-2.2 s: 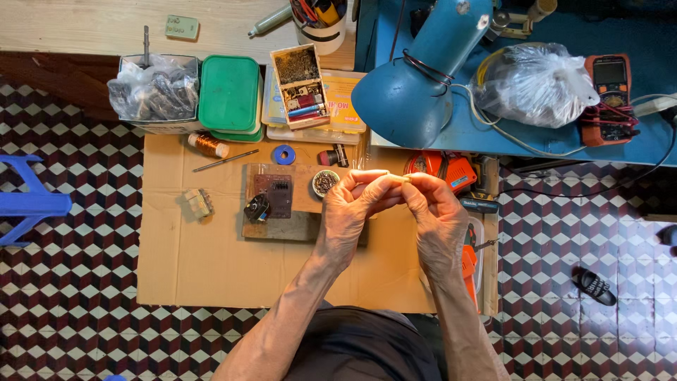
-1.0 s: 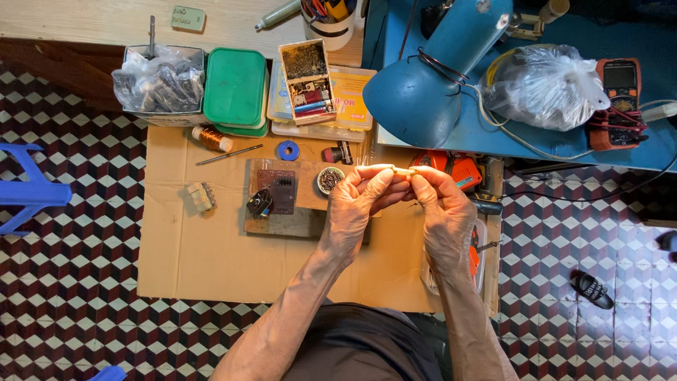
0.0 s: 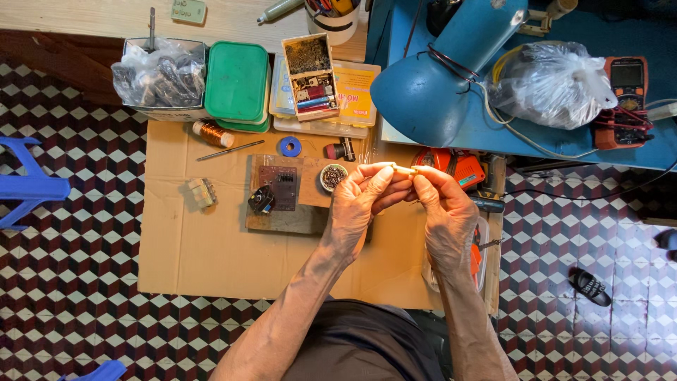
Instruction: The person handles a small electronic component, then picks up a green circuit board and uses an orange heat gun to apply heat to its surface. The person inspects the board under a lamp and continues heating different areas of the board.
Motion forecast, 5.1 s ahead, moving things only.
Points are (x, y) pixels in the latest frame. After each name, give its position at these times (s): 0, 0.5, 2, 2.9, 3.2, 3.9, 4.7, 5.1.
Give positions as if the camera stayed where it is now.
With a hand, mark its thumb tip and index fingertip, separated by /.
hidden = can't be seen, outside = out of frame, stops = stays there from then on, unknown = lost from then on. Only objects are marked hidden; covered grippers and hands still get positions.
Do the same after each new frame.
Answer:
tiny brass-colored electronic component: (404, 170) (404, 171) (405, 177) (406, 174) (410, 163) (408, 163) (403, 181) (399, 192)
left hand: (384, 171)/(392, 167) (382, 173)/(392, 168) (385, 177)/(393, 173) (384, 175)/(398, 164) (386, 166)/(398, 155) (384, 168)/(393, 159) (390, 191)/(395, 176) (386, 202)/(395, 195)
right hand: (421, 181)/(417, 170) (421, 181)/(415, 169) (415, 186)/(411, 176) (422, 184)/(416, 176) (428, 174)/(422, 166) (427, 174)/(418, 168) (417, 180)/(416, 168) (406, 197)/(401, 184)

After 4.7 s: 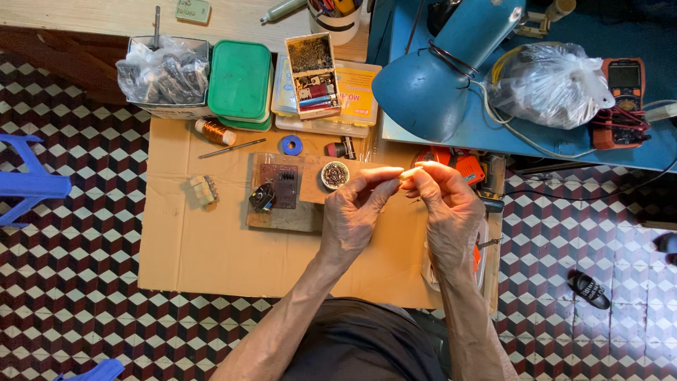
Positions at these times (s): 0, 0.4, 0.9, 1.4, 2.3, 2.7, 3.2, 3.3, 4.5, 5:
tiny brass-colored electronic component: (405, 178) (401, 189) (397, 190) (400, 191) (393, 194) (394, 197) (389, 197) (387, 195) hidden hidden
left hand: (392, 187)/(398, 173) (389, 199)/(397, 193) (390, 199)/(394, 189) (396, 203)/(397, 191) (389, 201)/(390, 191) (389, 206)/(390, 198) (382, 203)/(389, 200) (380, 200)/(388, 201) (297, 129)/(295, 121) (299, 87)/(298, 80)
right hand: (420, 177)/(419, 166) (408, 194)/(403, 182) (401, 197)/(406, 186) (402, 196)/(408, 187) (399, 202)/(404, 191) (399, 203)/(405, 192) (398, 203)/(395, 191) (402, 204)/(398, 192) (370, 223)/(370, 218) (388, 247)/(387, 245)

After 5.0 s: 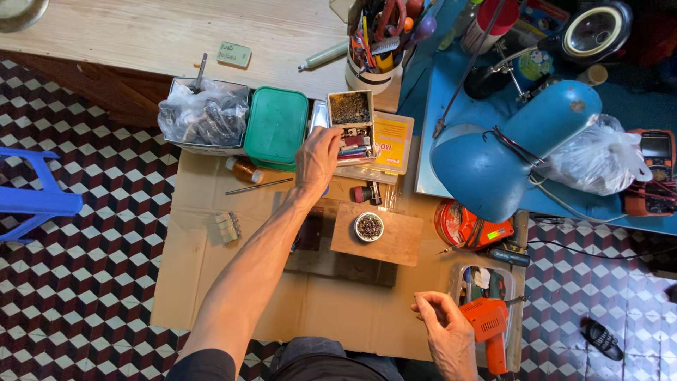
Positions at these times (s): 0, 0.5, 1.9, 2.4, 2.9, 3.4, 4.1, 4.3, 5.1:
small gray square component: hidden hidden hidden hidden (352, 151) (408, 231) (418, 241) (410, 237) (402, 230)
left hand: (339, 139)/(340, 132) (352, 142)/(352, 134) (352, 138)/(361, 131) (348, 132)/(357, 125) (357, 156)/(352, 147) (396, 244)/(400, 234) (389, 265)/(388, 240) (378, 253)/(375, 234) (402, 242)/(401, 218)
right hand: (422, 302)/(419, 298) (415, 309)/(414, 305) (419, 318)/(417, 316) (419, 322)/(418, 320) (415, 317)/(414, 314) (423, 228)/(414, 220) (429, 237)/(422, 231) (417, 234)/(409, 225) (415, 233)/(402, 222)

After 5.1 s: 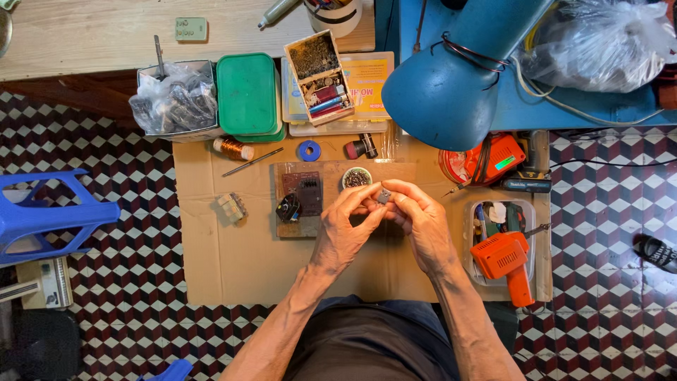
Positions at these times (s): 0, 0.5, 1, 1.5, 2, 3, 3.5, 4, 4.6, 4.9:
small gray square component: (384, 196) (337, 127) hidden hidden hidden hidden hidden hidden hidden hidden
small round white cup of metal bits: (357, 180) (357, 180) (357, 180) (357, 180) (357, 180) (329, 155) (312, 58) (344, 89) (535, 122) (540, 113)
left hand: (383, 210)/(378, 183) (340, 141)/(331, 121) (321, 93)/(324, 77) (325, 103)/(318, 105) (297, 105)/(293, 115) (344, 161)/(316, 131) (329, 71)/(302, 38) (360, 99)/(338, 70) (532, 139)/(537, 99) (545, 169)/(552, 132)
right hand: (401, 196)/(387, 186) (404, 206)/(401, 188) (440, 266)/(435, 252) (445, 277)/(439, 261) (492, 311)/(475, 320) (462, 292)/(455, 291) (438, 310)/(435, 306) (432, 311)/(427, 308) (502, 308)/(492, 304) (566, 283)/(548, 280)

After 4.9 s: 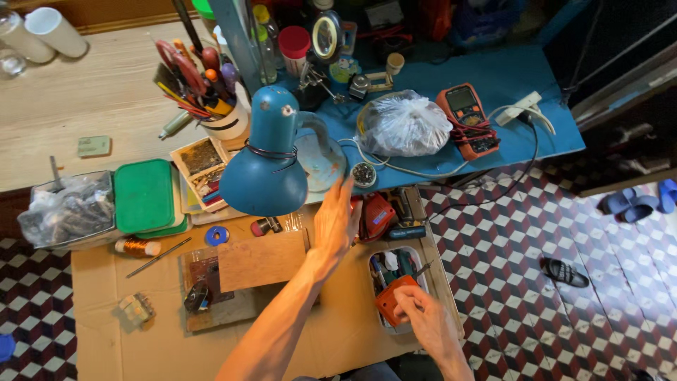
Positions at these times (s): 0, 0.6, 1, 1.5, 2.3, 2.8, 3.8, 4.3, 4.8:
black and blue rotary component: (197, 297) (197, 297) (204, 287) (183, 285) (161, 296) stops
reddish-brown circuit board: (208, 279) (208, 279) (208, 279) (208, 279) (197, 268) (231, 274) (261, 253) stops
left hand: (358, 205)/(350, 179) (238, 365)/(223, 354) (215, 296)/(185, 283) (196, 287)/(180, 279) (195, 269)/(191, 266) (221, 283)/(215, 283) (241, 254)/(247, 245) (244, 242)/(248, 231) (241, 244)/(248, 233)
right hand: (402, 295)/(396, 296) (273, 285)/(266, 250) (293, 334)/(298, 307) (291, 353)/(303, 329) (277, 372)/(295, 348) (275, 285)/(276, 276) (296, 251)/(289, 248) (291, 262)/(287, 268) (292, 266)/(287, 271)

